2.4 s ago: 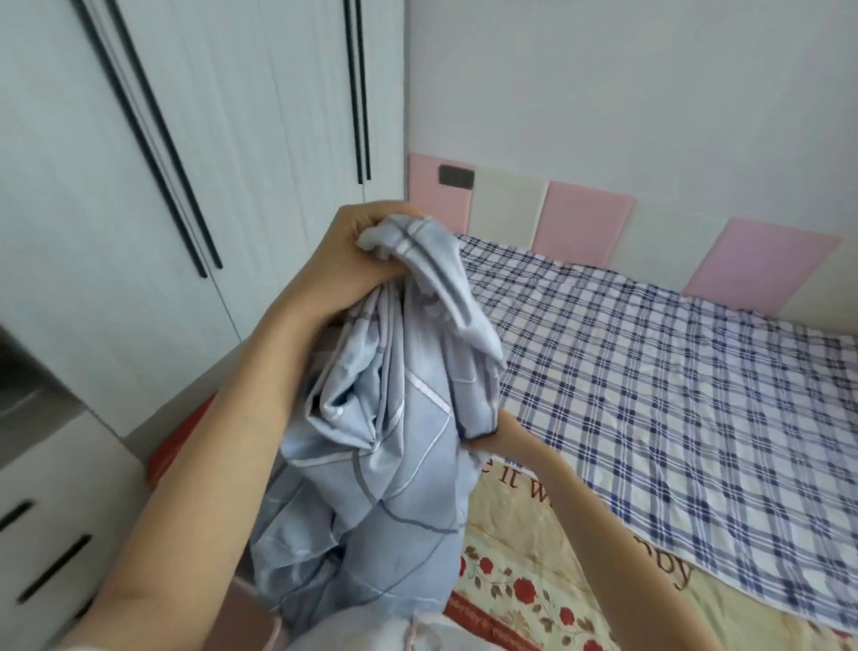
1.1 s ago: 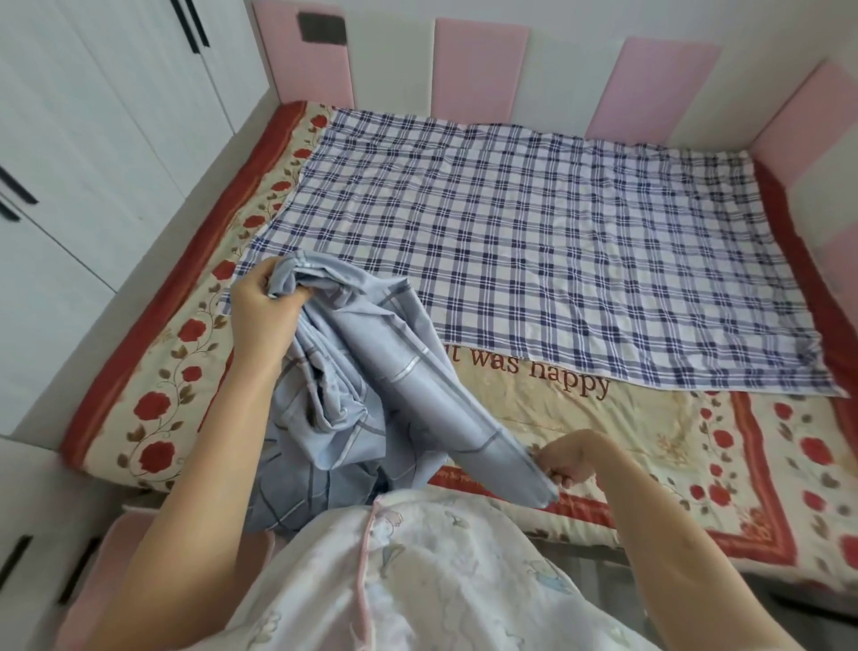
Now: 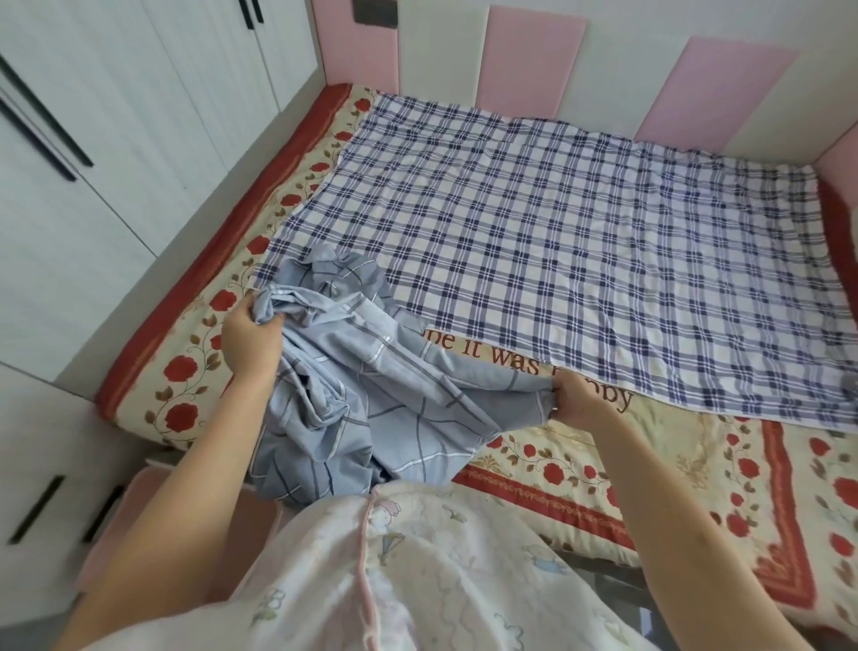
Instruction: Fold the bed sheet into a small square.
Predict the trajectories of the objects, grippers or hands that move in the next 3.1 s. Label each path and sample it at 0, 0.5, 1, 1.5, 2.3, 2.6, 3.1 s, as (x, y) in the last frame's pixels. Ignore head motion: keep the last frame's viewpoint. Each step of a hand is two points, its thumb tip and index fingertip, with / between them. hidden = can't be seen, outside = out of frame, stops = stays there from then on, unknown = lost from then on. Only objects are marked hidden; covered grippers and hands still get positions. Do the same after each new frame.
left hand: (276, 315)/(273, 301) (262, 323)/(263, 314) (261, 328)/(255, 320) (249, 340)/(241, 331) (251, 325)/(242, 325) stops
right hand: (558, 390)/(555, 387) (579, 361)/(575, 369) (591, 383)/(583, 393) (576, 371)/(574, 382) (595, 376)/(591, 383) (593, 358)/(581, 364) (586, 370)/(583, 368)

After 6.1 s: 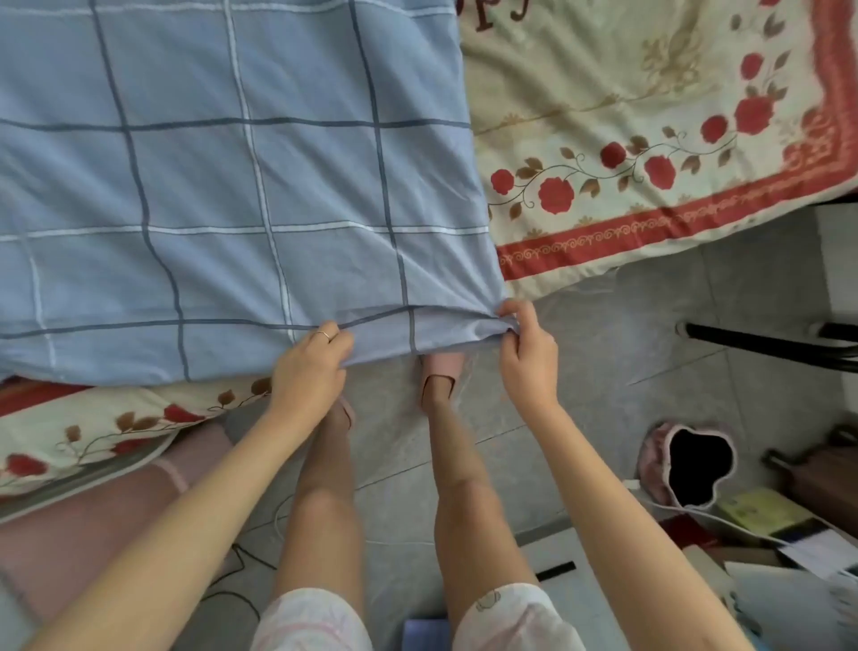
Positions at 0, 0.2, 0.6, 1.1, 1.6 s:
blue-gray grid-patterned bed sheet: (221, 148) (237, 163) (233, 175) (228, 241) (257, 234)
left hand: (319, 366)/(333, 353) (342, 368)/(352, 373) (449, 346)/(420, 355) (467, 357)/(467, 356) (520, 342)/(519, 341)
right hand: (495, 333)/(490, 314) (520, 354)/(522, 350) (517, 361)/(494, 319) (467, 124)/(465, 126) (488, 200)/(500, 207)

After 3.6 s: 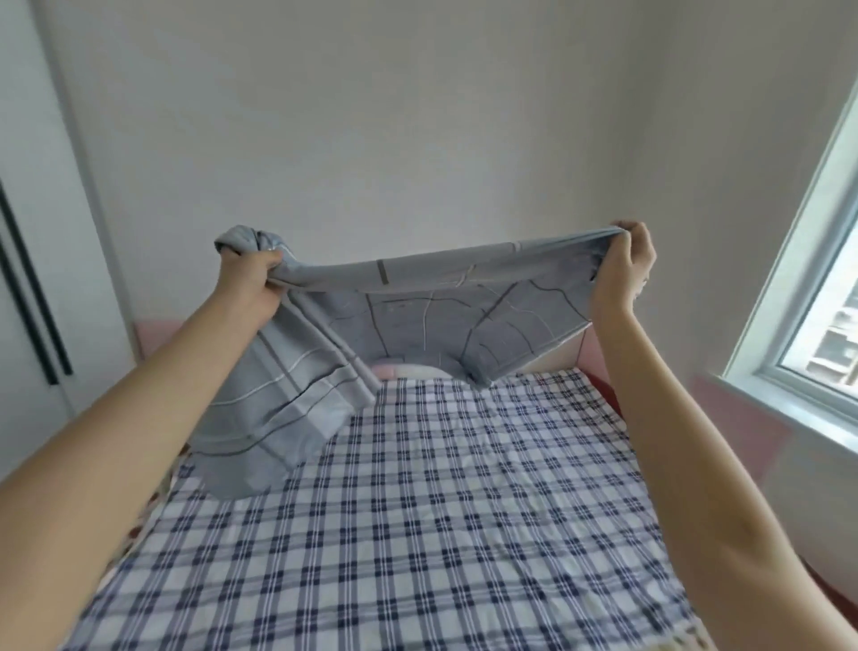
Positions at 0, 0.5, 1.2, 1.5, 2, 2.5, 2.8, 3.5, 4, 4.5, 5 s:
blue-gray grid-patterned bed sheet: (389, 322) (349, 468) (344, 591) (348, 606) outside outside outside outside outside outside outside
left hand: (285, 260)/(264, 233) (263, 506)/(250, 492) outside outside outside outside outside outside outside outside outside
right hand: (614, 245)/(604, 238) (539, 444)/(538, 460) outside outside outside outside outside outside outside outside outside

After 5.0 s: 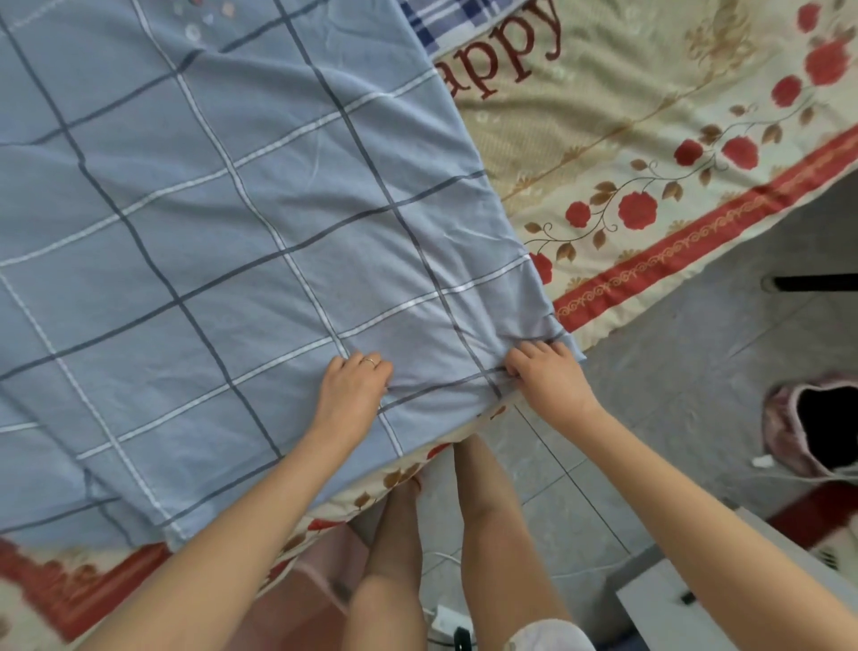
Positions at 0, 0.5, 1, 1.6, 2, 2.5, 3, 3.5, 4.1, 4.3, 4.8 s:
blue-gray grid-patterned bed sheet: (214, 228) (215, 243) (249, 266) (265, 262) (243, 266) (202, 290) (98, 363) (2, 287) outside outside outside
left hand: (370, 412)/(377, 397) (382, 406)/(383, 390) (418, 465)/(427, 446) (413, 474)/(435, 458) (388, 406)/(378, 365) (266, 512)/(221, 487) (49, 506)/(36, 522) (150, 508)/(173, 478) (111, 481)/(51, 437) (42, 480)/(24, 437) outside
right hand: (527, 396)/(521, 382) (517, 364)/(526, 362) (569, 346)/(572, 353) (582, 354)/(586, 365) (556, 335)/(557, 310) (311, 335)/(305, 285) (177, 588)/(184, 583) (2, 454)/(52, 355) (5, 406)/outside (7, 434)/(16, 408) outside

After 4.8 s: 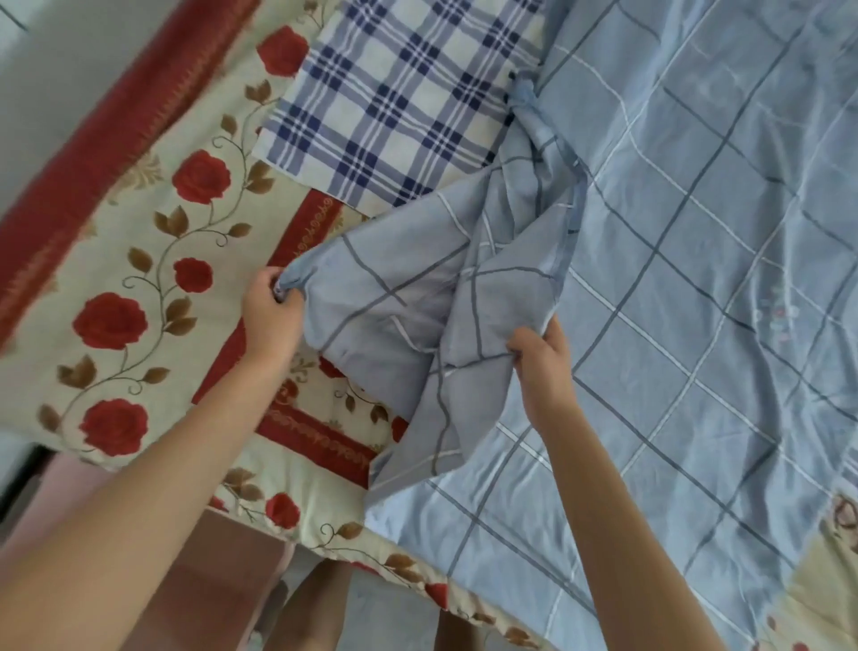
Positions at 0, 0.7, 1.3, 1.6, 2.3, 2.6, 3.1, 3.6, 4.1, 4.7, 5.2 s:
blue-gray grid-patterned bed sheet: (643, 322) (542, 247) (510, 216) (496, 224) (480, 208) (464, 185) (421, 184) (421, 190) (399, 174) (370, 181) (375, 193)
left hand: (291, 287)/(294, 275) (244, 212)/(213, 215) (124, 274)/(131, 270) (129, 278)/(133, 269) (166, 293)/(145, 272) (127, 293)/(126, 273) (119, 262)/(83, 253) (60, 266)/(53, 266) (64, 266)/(55, 266) (64, 268)/(54, 263) (62, 276)/(59, 257)
right hand: (504, 337)/(501, 309) (434, 304)/(424, 292) (408, 265)/(439, 278) (378, 145)/(352, 108) (400, 112)/(390, 114) (357, 98)/(353, 80) (307, 107)/(302, 97) (339, 128)/(325, 109) (255, 118)/(266, 110) (218, 83)/(225, 74) (205, 210)/(178, 181)

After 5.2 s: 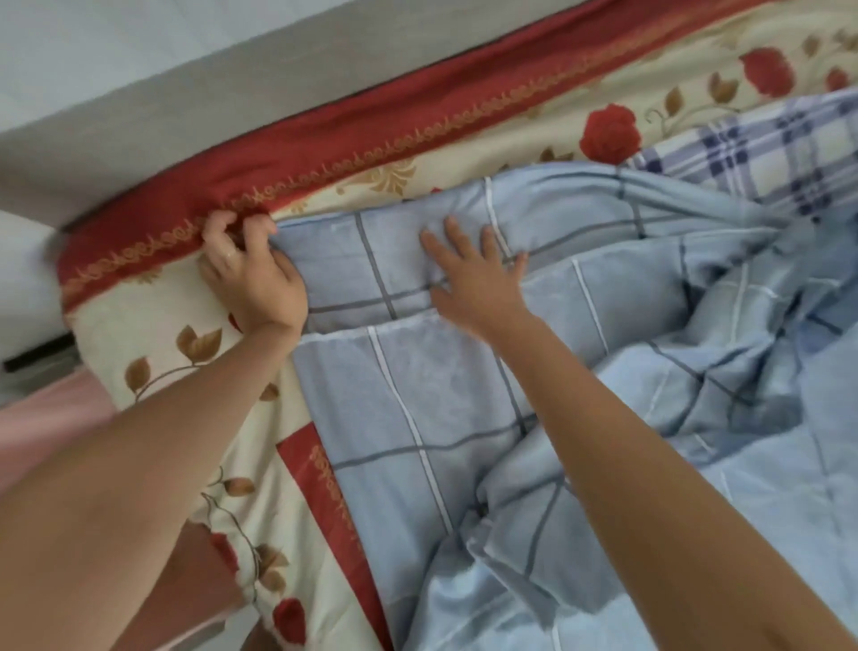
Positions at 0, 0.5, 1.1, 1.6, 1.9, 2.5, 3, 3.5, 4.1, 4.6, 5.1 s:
blue-gray grid-patterned bed sheet: (657, 430) (752, 547) outside (671, 510) (627, 474) (580, 417) (571, 421) (579, 481) (666, 573) outside outside
left hand: (261, 257)/(270, 233) (413, 467)/(412, 415) (373, 393)/(386, 406) (311, 284)/(299, 295) (310, 271)/(294, 292) (281, 257)/(271, 251) (261, 250)/(257, 247) (342, 356)/(345, 315) outside outside outside
right hand: (437, 276)/(430, 226) (611, 553)/(624, 554) (598, 466)/(607, 404) (534, 273)/(535, 224) (484, 271)/(494, 235) (485, 190)/(489, 183) (468, 198)/(486, 189) (363, 451)/(380, 404) outside outside outside

